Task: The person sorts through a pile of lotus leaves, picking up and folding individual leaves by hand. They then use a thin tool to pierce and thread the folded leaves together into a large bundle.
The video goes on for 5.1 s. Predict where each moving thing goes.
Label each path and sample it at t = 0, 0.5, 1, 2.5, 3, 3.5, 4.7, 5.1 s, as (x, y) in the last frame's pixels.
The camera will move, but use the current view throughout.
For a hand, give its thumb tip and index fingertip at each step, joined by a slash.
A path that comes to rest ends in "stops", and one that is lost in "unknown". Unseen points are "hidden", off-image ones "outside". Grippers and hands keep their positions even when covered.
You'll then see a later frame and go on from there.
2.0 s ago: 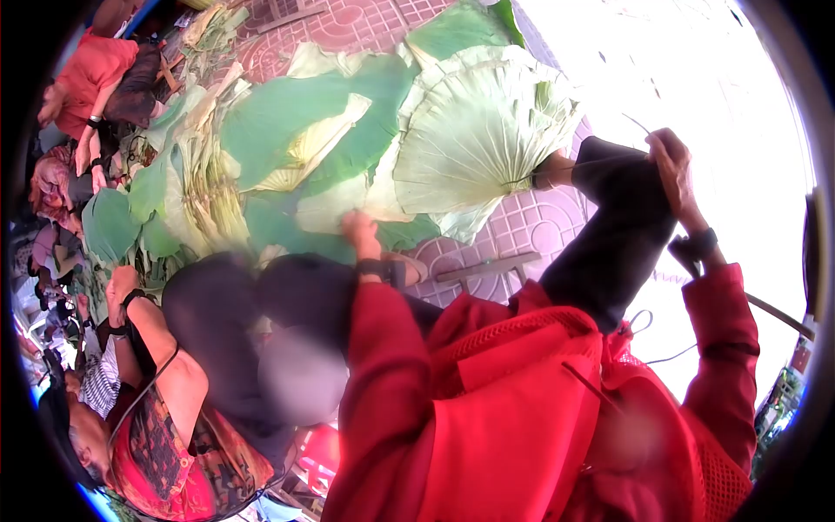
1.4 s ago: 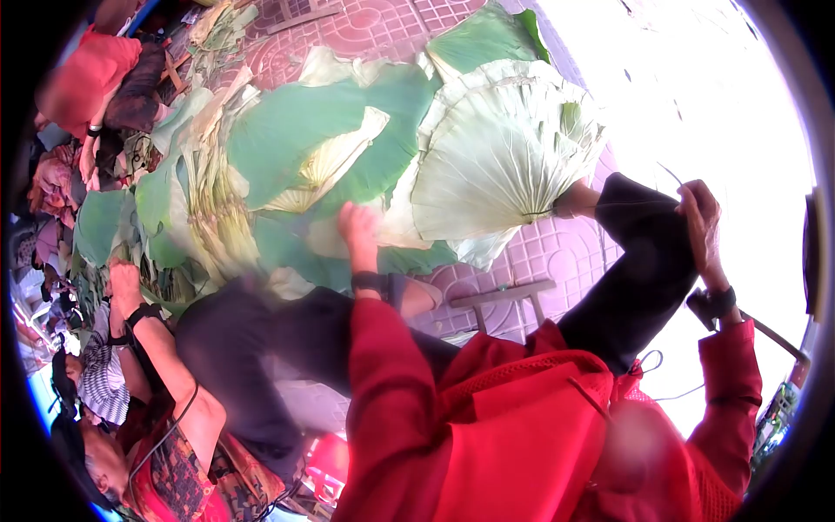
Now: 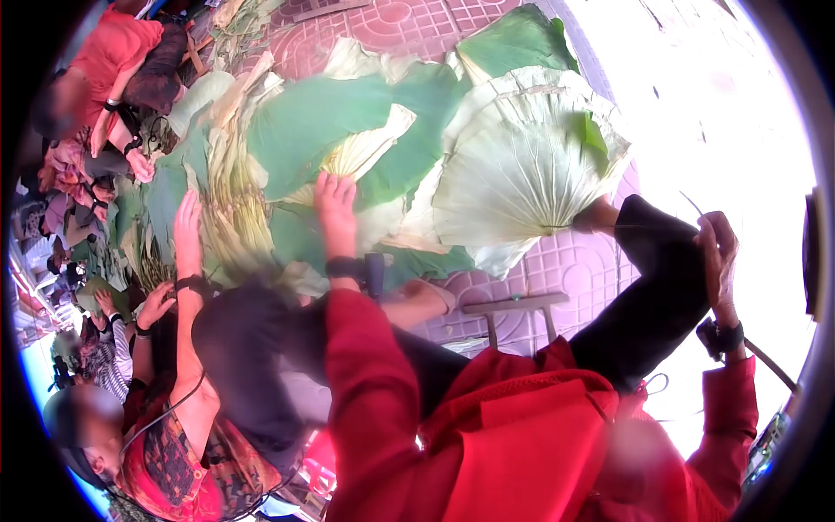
green lotus leaf: (309, 127) (310, 121) (315, 114) (396, 188) hidden hidden (526, 279) (526, 283)
thin metal threading needle: (693, 205) (692, 198) (700, 210) hidden hidden hidden (610, 330) (599, 363)
left hand: (332, 181)/(323, 172) (319, 162)/(316, 157) (287, 151)/(282, 142) (387, 206)/(383, 192) (619, 237)/(613, 207) (606, 265)/(599, 240) (570, 328)/(576, 285) (573, 352)/(578, 309)
right hand: (704, 222)/(703, 232) (704, 214)/(702, 224) (713, 224)/(709, 234) (724, 241)/(723, 246) (722, 263)/(724, 262) (718, 262)/(719, 262) (627, 343)/(624, 330) (607, 375)/(609, 365)

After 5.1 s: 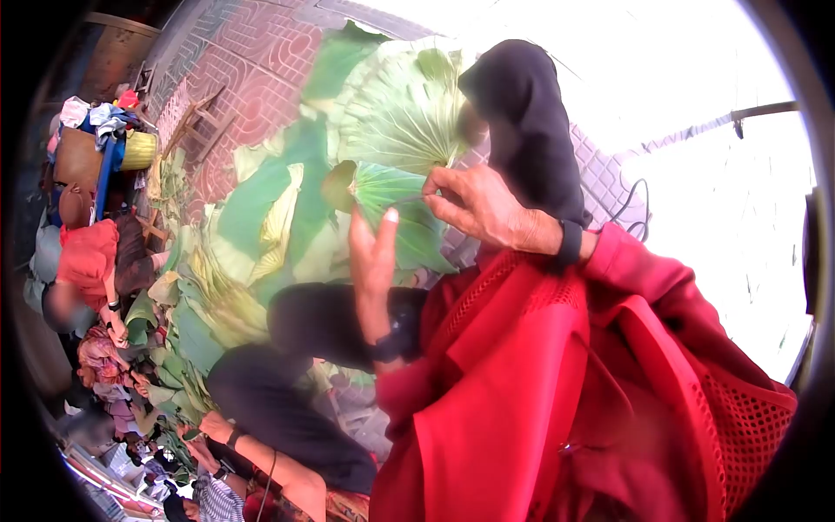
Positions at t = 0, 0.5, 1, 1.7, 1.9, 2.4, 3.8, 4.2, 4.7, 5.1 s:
green lotus leaf: (389, 202) (393, 197) (391, 193) (405, 189) (403, 187) (401, 190) (403, 199) (402, 199) (412, 197) (414, 199)
thin metal threading needle: (414, 198) (412, 201) (413, 202) (415, 201) (416, 199) (420, 205) (422, 209) (422, 211) (428, 213) (431, 216)
left hand: (393, 209)/(376, 181) (398, 210)/(381, 183) (397, 212)/(381, 184) (421, 211)/(404, 182) (416, 212)/(399, 184) (408, 214)/(393, 185) (409, 219)/(395, 192) (411, 220)/(394, 193) (425, 219)/(407, 192) (431, 218)/(413, 195)
right hand: (435, 202)/(437, 194) (436, 207)/(438, 199) (436, 207)/(440, 200) (428, 206)/(427, 199) (431, 206)/(430, 199) (438, 210)/(441, 204) (442, 216)/(444, 210) (440, 217)/(443, 210) (439, 222)/(441, 212) (439, 226)/(441, 213)

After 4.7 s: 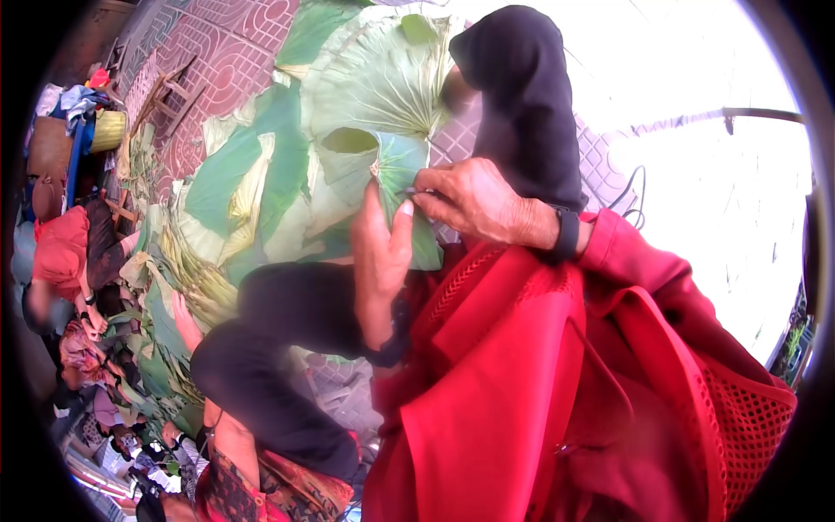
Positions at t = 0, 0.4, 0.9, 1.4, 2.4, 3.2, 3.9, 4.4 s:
green lotus leaf: (395, 174) (398, 175) (397, 176) (398, 178) (389, 194) (392, 201) (395, 205) (402, 200)
thin metal threading needle: (414, 192) (416, 195) (424, 201) (425, 204) (412, 211) hidden hidden hidden
left hand: (411, 199)/(390, 168) (418, 199)/(396, 170) (417, 195)/(396, 174) (413, 200)/(394, 179) (396, 212)/(388, 193) (413, 223)/(394, 190) (413, 239)/(392, 200) (420, 240)/(398, 199)
right hand: (427, 202)/(428, 191) (425, 207)/(427, 191) (424, 211)/(430, 198) (422, 214)/(426, 200) (420, 220)/(427, 208) (424, 224)/(432, 214) stops

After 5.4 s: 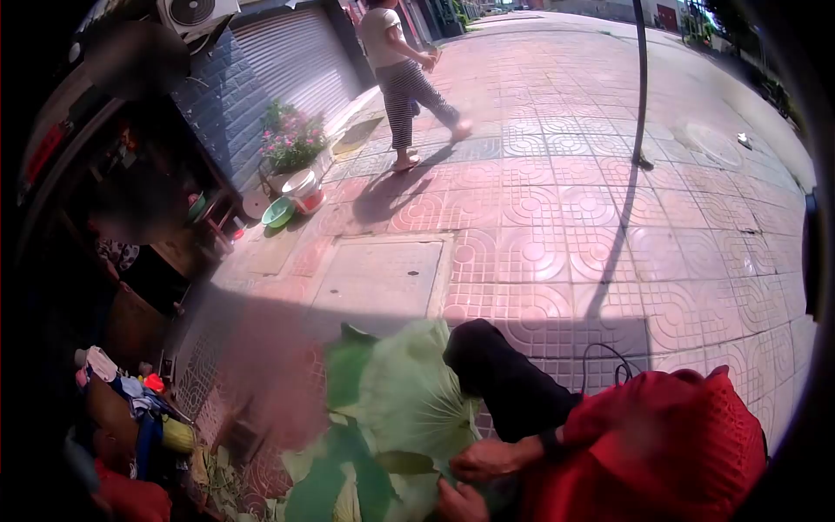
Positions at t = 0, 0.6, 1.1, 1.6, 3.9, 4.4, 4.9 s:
green lotus leaf: (424, 470) (434, 469) (427, 482) (439, 468) hidden hidden (431, 442)

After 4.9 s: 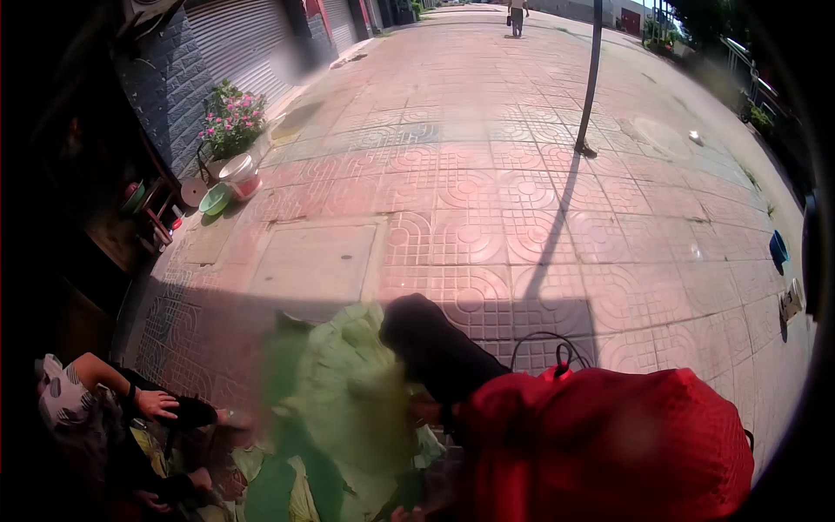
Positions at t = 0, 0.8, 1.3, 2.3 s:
thin metal threading needle: hidden (421, 503) (414, 515) (398, 503)
left hand: (418, 508)/(408, 510) (422, 502)/(426, 501) (414, 510)/(423, 505) (401, 515)/(414, 509)
right hand: (398, 402)/(392, 405) (396, 410)/(392, 409) (396, 414)/(392, 412) (396, 423)/(388, 421)

